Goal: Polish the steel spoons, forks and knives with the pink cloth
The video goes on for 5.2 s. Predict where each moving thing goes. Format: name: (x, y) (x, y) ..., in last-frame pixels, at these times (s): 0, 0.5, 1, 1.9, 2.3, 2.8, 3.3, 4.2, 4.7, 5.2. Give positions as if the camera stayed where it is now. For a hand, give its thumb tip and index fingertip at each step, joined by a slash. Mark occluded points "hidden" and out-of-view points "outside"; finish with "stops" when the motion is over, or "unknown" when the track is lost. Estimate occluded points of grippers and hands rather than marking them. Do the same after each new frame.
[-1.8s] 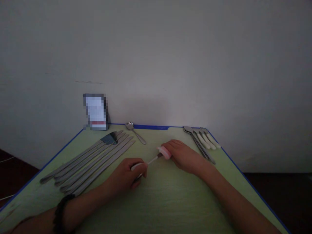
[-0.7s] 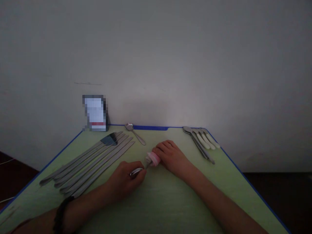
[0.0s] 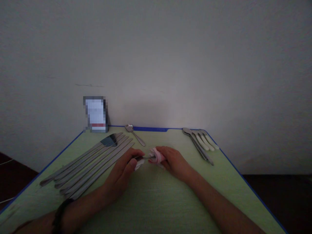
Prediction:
pink and white cloth: (156, 156) (147, 177) (152, 175) (149, 176) (164, 167) (159, 171) (164, 170) (162, 171) (160, 175) (156, 177)
steel spoon: (149, 157) (141, 165) (140, 162) (145, 160) (149, 155) (146, 157) (149, 158) (150, 160) stops
left hand: (138, 157)/(143, 156) (129, 148)/(143, 157) (127, 143)/(137, 152) (143, 159)/(145, 146) (134, 149)/(135, 138) (134, 153)/(136, 140) (138, 154)/(138, 141) (142, 160)/(141, 143) (145, 164)/(145, 148) (145, 164)/(144, 149)
right hand: (157, 159)/(153, 148) (144, 167)/(143, 183) (149, 164)/(151, 179) (145, 167)/(147, 178) (158, 162)/(161, 167) (153, 166)/(158, 172) (157, 165)/(161, 171) (156, 166)/(156, 172) (153, 170)/(152, 171) (146, 171)/(151, 174)

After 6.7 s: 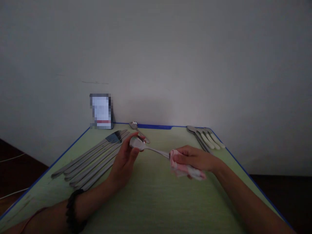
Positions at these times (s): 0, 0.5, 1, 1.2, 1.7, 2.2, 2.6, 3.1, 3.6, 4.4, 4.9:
pink and white cloth: (184, 166) (167, 171) (167, 163) (178, 140) (174, 139) (166, 141) (168, 144) (161, 148) (170, 142) (171, 145) (160, 152)
steel spoon: (154, 150) (141, 149) (134, 144) (142, 144) (161, 158) (154, 154) (157, 159) (156, 155) (158, 156) (159, 160) (158, 156)
left hand: (138, 146)/(138, 134) (147, 152)/(150, 153) (140, 144)/(143, 150) (142, 146)/(145, 154) (154, 165)/(160, 166) (150, 161)/(154, 160) (155, 167)/(160, 169) (155, 164)/(154, 174) (153, 163)/(146, 175) (154, 168)/(148, 180) (154, 167)/(150, 179)
right hand: (172, 158)/(177, 169) (156, 162)/(164, 172) (162, 148)/(164, 161) (182, 128)/(174, 134) (180, 131)/(172, 135) (166, 145)/(164, 145) (167, 144)/(165, 145) (160, 145)/(158, 151) (168, 142)/(167, 140) (172, 139)/(164, 146) (163, 144)/(154, 153)

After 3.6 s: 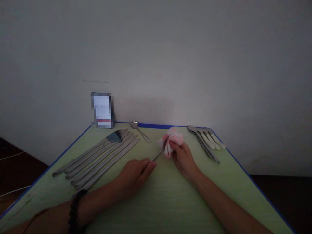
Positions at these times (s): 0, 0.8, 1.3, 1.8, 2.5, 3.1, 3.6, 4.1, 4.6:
pink and white cloth: (171, 142) (172, 145) (161, 152) (177, 151) (159, 178) (174, 140) (166, 148) (173, 155) (174, 156)
steel spoon: (158, 155) (160, 159) (159, 156) (162, 163) (154, 177) (159, 152) (158, 145) (163, 139) (194, 139)
left hand: (154, 162)/(146, 174) (155, 167)/(149, 179) (155, 166)/(150, 178) (157, 174)/(148, 183) (156, 177)/(148, 185) (152, 161)/(143, 175) (153, 153)/(147, 169) (161, 153)/(158, 169) (170, 153)/(171, 158)
right hand: (169, 142)/(168, 140) (174, 139)/(165, 145) (164, 143)/(155, 152) (175, 155)/(174, 159) (165, 171)/(165, 178) (169, 137)/(169, 146) (163, 142)/(161, 153) (175, 141)/(168, 143) (189, 135)/(189, 142)

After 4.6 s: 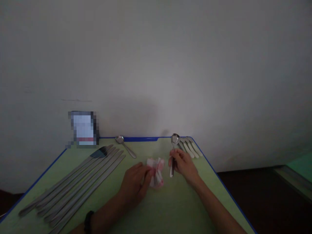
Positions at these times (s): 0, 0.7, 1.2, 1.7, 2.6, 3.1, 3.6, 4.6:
pink and white cloth: (156, 173) (156, 166) (154, 172) (150, 177) (167, 169) (164, 161) (147, 153) (149, 159)
steel spoon: (174, 155) (172, 149) (171, 146) (170, 150) stops
round steel spoon: (126, 146) (126, 146) (126, 146) (126, 146) (135, 164) (139, 168) (138, 164) (137, 166)
left hand: (152, 171)/(154, 175) (154, 173)/(157, 172) (152, 170)/(156, 167) (141, 166)/(141, 154) (129, 177)/(134, 172) (136, 174)/(136, 183) (134, 169)/(138, 173) (134, 176)/(138, 182)
right hand: (170, 150)/(170, 157) (172, 150)/(172, 150) (170, 145)/(171, 145) (151, 170)/(150, 162) (172, 161)/(171, 159) (172, 152)/(171, 156) (153, 153)/(151, 157) (152, 151)/(145, 153)

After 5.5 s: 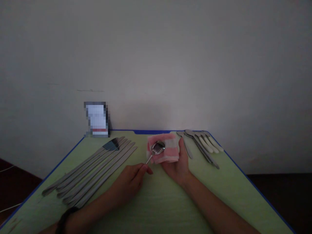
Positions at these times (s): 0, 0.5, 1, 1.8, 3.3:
pink and white cloth: (164, 148) (160, 146) (159, 146) (158, 147) (155, 151)
right hand: (179, 137)/(161, 140) (162, 151)/(164, 149) (160, 146)/(159, 146) (158, 155)/(156, 148) (157, 149)/(154, 149)

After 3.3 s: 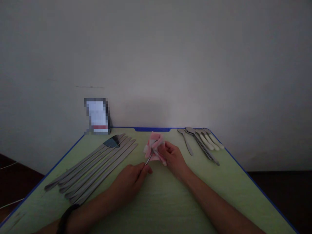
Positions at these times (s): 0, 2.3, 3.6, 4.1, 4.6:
pink and white cloth: (156, 148) (165, 181) (154, 155) (169, 141) (162, 146)
round steel spoon: (148, 160) (156, 184) (155, 150) (155, 156) (153, 158)
left hand: (148, 165)/(151, 173) (153, 187)/(144, 196) (150, 164)/(149, 176) (151, 169)/(148, 180) (152, 169)/(147, 180)
right hand: (158, 145)/(154, 146) (169, 176)/(168, 183) (157, 145)/(151, 155) (169, 134)/(164, 143) (165, 139)/(158, 148)

